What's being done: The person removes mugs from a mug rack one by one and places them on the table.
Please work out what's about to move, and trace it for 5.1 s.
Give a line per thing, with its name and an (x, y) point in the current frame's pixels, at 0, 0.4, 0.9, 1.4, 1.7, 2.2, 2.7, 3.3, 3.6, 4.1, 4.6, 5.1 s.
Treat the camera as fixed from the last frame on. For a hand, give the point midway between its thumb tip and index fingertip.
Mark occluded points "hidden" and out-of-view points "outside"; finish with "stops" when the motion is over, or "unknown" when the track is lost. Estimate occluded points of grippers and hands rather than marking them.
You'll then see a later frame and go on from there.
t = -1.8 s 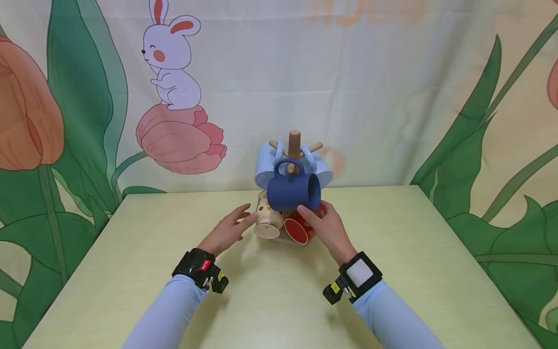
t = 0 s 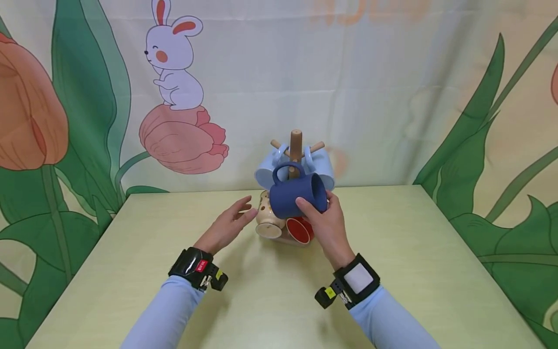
dark blue mug: (296, 195) (298, 199) (299, 207) (296, 215) (295, 220) (292, 225) (288, 232) (287, 235) (287, 237) (286, 236) (273, 230) (248, 226)
left hand: (251, 199) (252, 195) (253, 197) (254, 200) (259, 204) (266, 213) (268, 226) (267, 234) (266, 234) (264, 233) (252, 229) (230, 226)
right hand: (301, 191) (302, 193) (301, 199) (294, 205) (290, 209) (284, 215) (281, 221) (280, 224) (281, 225) (281, 223) (287, 218) (296, 219)

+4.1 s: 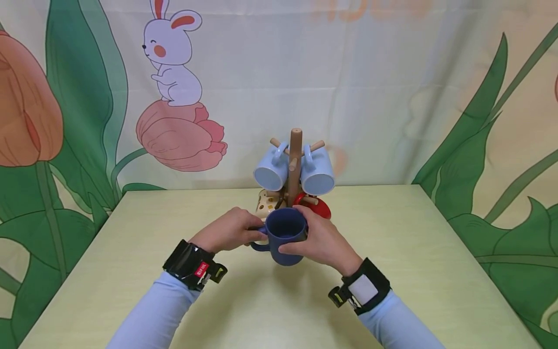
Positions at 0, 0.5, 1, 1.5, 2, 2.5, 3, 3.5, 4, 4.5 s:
dark blue mug: (285, 236) (274, 229) (250, 225) (214, 218) (199, 215) (186, 213) (177, 217) (176, 220) (177, 222) (171, 214)
left hand: (263, 233) (251, 228) (228, 225) (200, 223) (189, 223) (178, 222) (173, 225) (172, 227) (172, 230) (177, 223)
right hand: (280, 222) (287, 217) (295, 218) (299, 220) (302, 221) (306, 223) stops

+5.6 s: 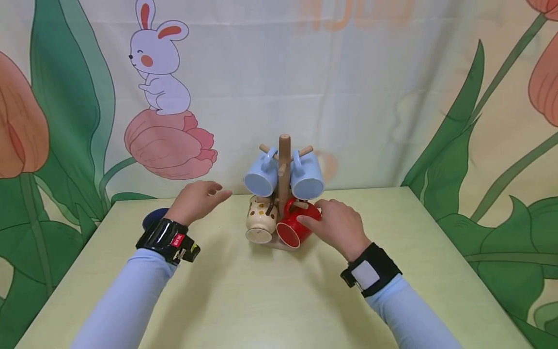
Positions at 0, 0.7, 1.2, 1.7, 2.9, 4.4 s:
left hand: (226, 189) (245, 160) (258, 151) (261, 149) (259, 154) (256, 160)
right hand: (299, 212) (281, 191) (276, 181) (274, 179) (276, 179) (288, 172)

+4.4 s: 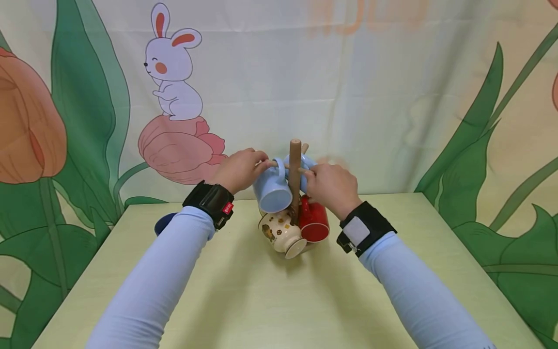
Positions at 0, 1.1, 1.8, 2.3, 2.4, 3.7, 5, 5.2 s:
wooden mug rack: (295, 190) (296, 186) (295, 185) (294, 182) (294, 182) (293, 181) (293, 161) (293, 160)
light blue mug: (273, 189) (276, 193) (279, 196) (281, 199) (281, 200) (284, 203) (275, 202) (274, 202)
left hand: (266, 165) (268, 170) (268, 173) (268, 176) (269, 176) (271, 178) (269, 148) (273, 147)
right hand: (299, 177) (305, 174) (304, 168) (305, 166) (305, 166) (306, 164) (274, 186) (274, 186)

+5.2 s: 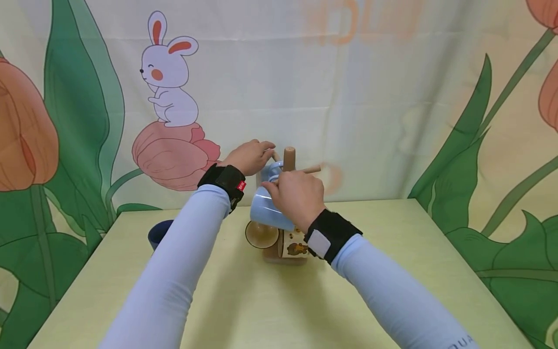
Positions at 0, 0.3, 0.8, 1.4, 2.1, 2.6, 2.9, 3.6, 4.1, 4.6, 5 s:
wooden mug rack: (289, 167) (290, 167) (290, 167) (289, 167) (291, 167) (290, 167) (290, 167) (290, 172) (291, 179) (291, 182) (291, 183)
light blue mug: (270, 208) (270, 209) (271, 209) (274, 209) (283, 209) (286, 208) (289, 207) (292, 205) (297, 203) (300, 201) (303, 201)
left hand: (268, 153) (271, 157) (272, 158) (270, 158) (267, 160) (264, 162) (263, 163) (262, 164) (263, 165) stops
right hand: (270, 192) (271, 191) (272, 191) (273, 191) (281, 189) (287, 186) (290, 186) (296, 184) (299, 181) (301, 179) (301, 177)

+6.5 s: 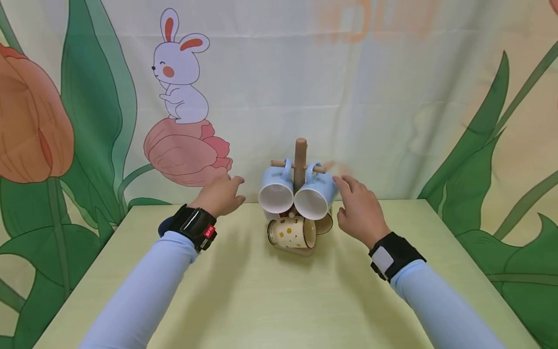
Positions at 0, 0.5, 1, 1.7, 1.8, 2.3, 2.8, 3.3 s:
light blue mug: (315, 197) (315, 197) (313, 198) (312, 198) (312, 198) (312, 197) (321, 193) (327, 192)
left hand: (242, 188) (238, 223) (239, 223) (240, 225) (241, 225) (241, 225) (242, 219) (245, 211)
right hand: (326, 190) (315, 198) (310, 198) (307, 199) (307, 200) (309, 198) (314, 195) (315, 194)

